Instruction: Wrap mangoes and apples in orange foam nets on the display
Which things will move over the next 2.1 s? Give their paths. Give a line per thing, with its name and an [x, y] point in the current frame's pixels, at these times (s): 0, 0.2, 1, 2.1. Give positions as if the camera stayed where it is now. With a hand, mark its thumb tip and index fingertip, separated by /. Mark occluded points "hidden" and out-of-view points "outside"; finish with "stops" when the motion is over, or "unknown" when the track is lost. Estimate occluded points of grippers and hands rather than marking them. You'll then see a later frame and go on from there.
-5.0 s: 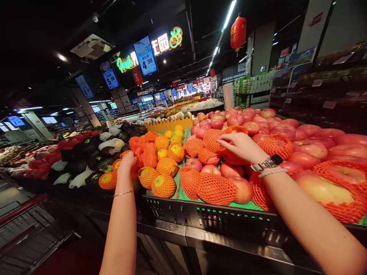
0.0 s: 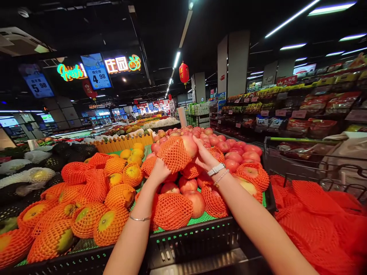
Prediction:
orange foam net: [173, 154] [175, 154] [179, 146] [175, 159]
red apple: [186, 148] [181, 152] [186, 145] [180, 158]
left hand: [180, 164]/[178, 149] [181, 164]/[182, 155] [163, 153]/[166, 153] [162, 150]/[177, 149]

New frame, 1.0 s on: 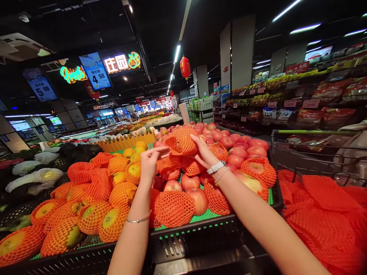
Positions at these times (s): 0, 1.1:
orange foam net: [179, 143] [176, 157]
red apple: [186, 142] [181, 156]
left hand: [163, 151]/[166, 151] [163, 148]/[178, 146]
right hand: [189, 136]/[187, 134] [184, 145]/[184, 151]

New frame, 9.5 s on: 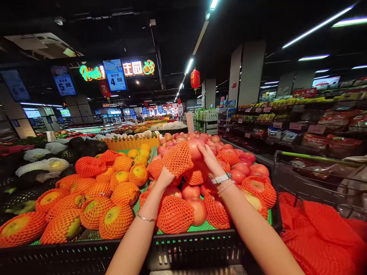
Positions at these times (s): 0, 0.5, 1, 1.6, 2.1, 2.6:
red apple: [195, 149] [189, 155] [183, 162] [186, 158] [185, 165] [189, 163]
right hand: [197, 142]/[196, 141] [192, 147]/[188, 144] [182, 156]/[183, 149] [185, 154]/[188, 146] [180, 161]/[184, 146] unknown

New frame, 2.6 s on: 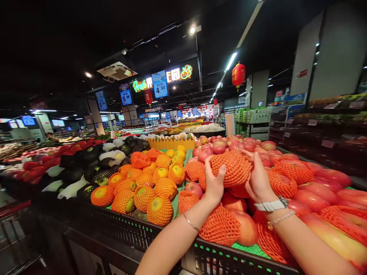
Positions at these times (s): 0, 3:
orange foam net: [231, 169] [219, 170]
red apple: [235, 168] [223, 170]

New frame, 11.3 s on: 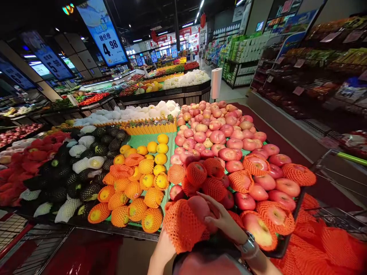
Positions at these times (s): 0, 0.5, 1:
orange foam net: hidden [184, 223] [193, 218]
red apple: [198, 212] [193, 218] [196, 216]
right hand: [203, 219]/[197, 194] [198, 221]/[190, 202] unknown

